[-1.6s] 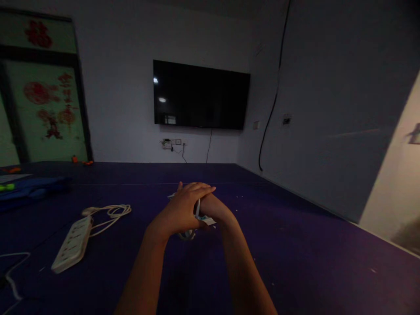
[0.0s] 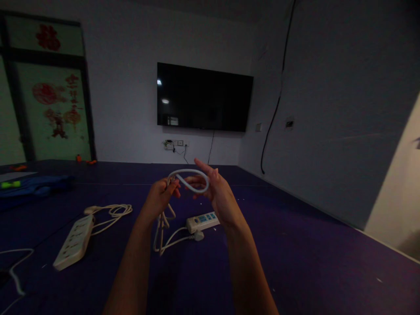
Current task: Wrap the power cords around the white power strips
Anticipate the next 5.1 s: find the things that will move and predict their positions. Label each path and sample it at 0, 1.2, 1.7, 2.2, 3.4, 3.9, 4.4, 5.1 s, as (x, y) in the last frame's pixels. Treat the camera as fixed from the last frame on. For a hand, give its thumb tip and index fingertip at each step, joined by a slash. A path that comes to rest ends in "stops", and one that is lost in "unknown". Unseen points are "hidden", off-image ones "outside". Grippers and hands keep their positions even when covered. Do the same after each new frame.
white power strip with blue sockets and cord: (203, 221) (206, 222) (206, 220) (205, 223) (139, 210) (137, 206) (129, 214) (129, 214)
left hand: (178, 181)/(178, 195) (154, 197)/(150, 202) (198, 212)/(188, 207) unknown
right hand: (211, 167)/(193, 161) (199, 246)/(192, 218) (198, 251)/(190, 236) (216, 219)/(216, 219) (218, 209)/(216, 203) (214, 200)/(213, 204) (194, 231)/(191, 249) (182, 268)/(183, 278)

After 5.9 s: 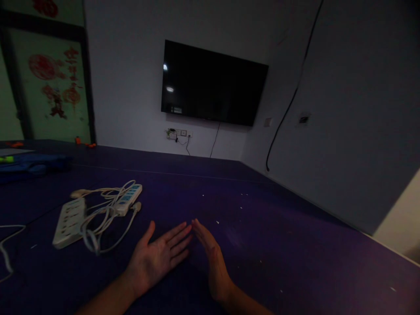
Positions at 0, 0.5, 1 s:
left hand: (155, 220)/(188, 224) (160, 227)/(195, 244) (168, 234)/(200, 246)
right hand: (215, 250)/(199, 225) outside/(164, 268) (164, 314)/(145, 297)

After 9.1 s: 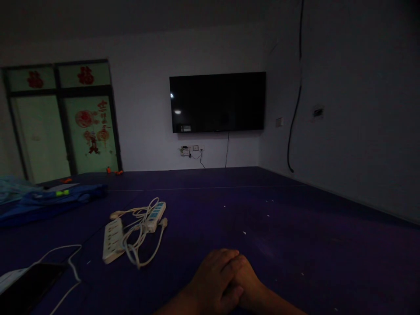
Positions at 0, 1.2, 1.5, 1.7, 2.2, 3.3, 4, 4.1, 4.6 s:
white power strip with blue sockets and cord: (156, 215) (156, 215) (156, 215) (156, 215) (160, 212) (160, 211) (172, 211) (174, 212) (224, 233)
left hand: (241, 295)/(246, 261) (241, 294)/(245, 261) (241, 295)/(245, 260) (232, 277)/(233, 246) (171, 224)/(159, 213) (168, 224)/(159, 219) (174, 226)/(166, 219) (176, 228)/(168, 219) (210, 262)/(215, 228)
right hand: (216, 278)/(210, 271) (218, 283)/(212, 276) (218, 282)/(210, 275) (217, 279)/(212, 275) (213, 267)/(217, 276) (213, 272)/(218, 280) (213, 273)/(217, 279) (213, 272)/(217, 279) (230, 241)/(223, 229)

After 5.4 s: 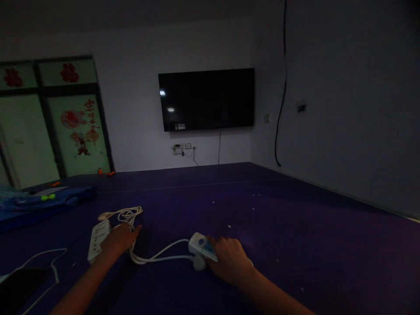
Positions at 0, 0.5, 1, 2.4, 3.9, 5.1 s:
white power strip with blue sockets and cord: (210, 251) (202, 265) (217, 280) (217, 267) (203, 271) (200, 270)
left hand: (138, 228)/(131, 230) (162, 209)/(164, 199) (200, 226)/(205, 218) (192, 229)/(190, 228) (190, 225)/(191, 229) (202, 234)/(195, 234)
right hand: (209, 256)/(208, 242) (202, 285)/(203, 251) (210, 244)/(205, 235) (215, 234)/(218, 236) (208, 238)/(203, 231) (215, 234)/(209, 229)

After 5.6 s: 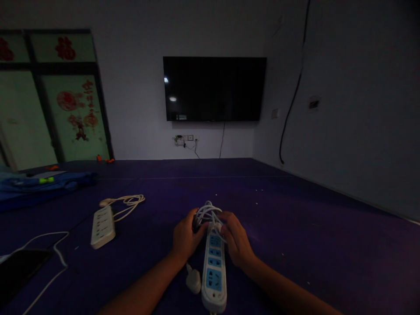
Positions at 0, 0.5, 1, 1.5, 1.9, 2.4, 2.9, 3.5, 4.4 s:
left hand: (206, 223)/(200, 212) (197, 217)/(196, 220) (200, 219)/(198, 222) (191, 212)/(189, 217) (203, 221)/(199, 224) (213, 231)/(201, 227) (205, 223)/(199, 226) (209, 227)/(201, 225) (201, 241)/(188, 228)
right hand: (224, 227)/(216, 220) (221, 239)/(211, 218) (217, 232)/(209, 217) (221, 226)/(215, 216) (216, 228)/(214, 220) (217, 226)/(217, 230) (219, 223)/(221, 219) (223, 218)/(223, 224) (229, 212)/(230, 223)

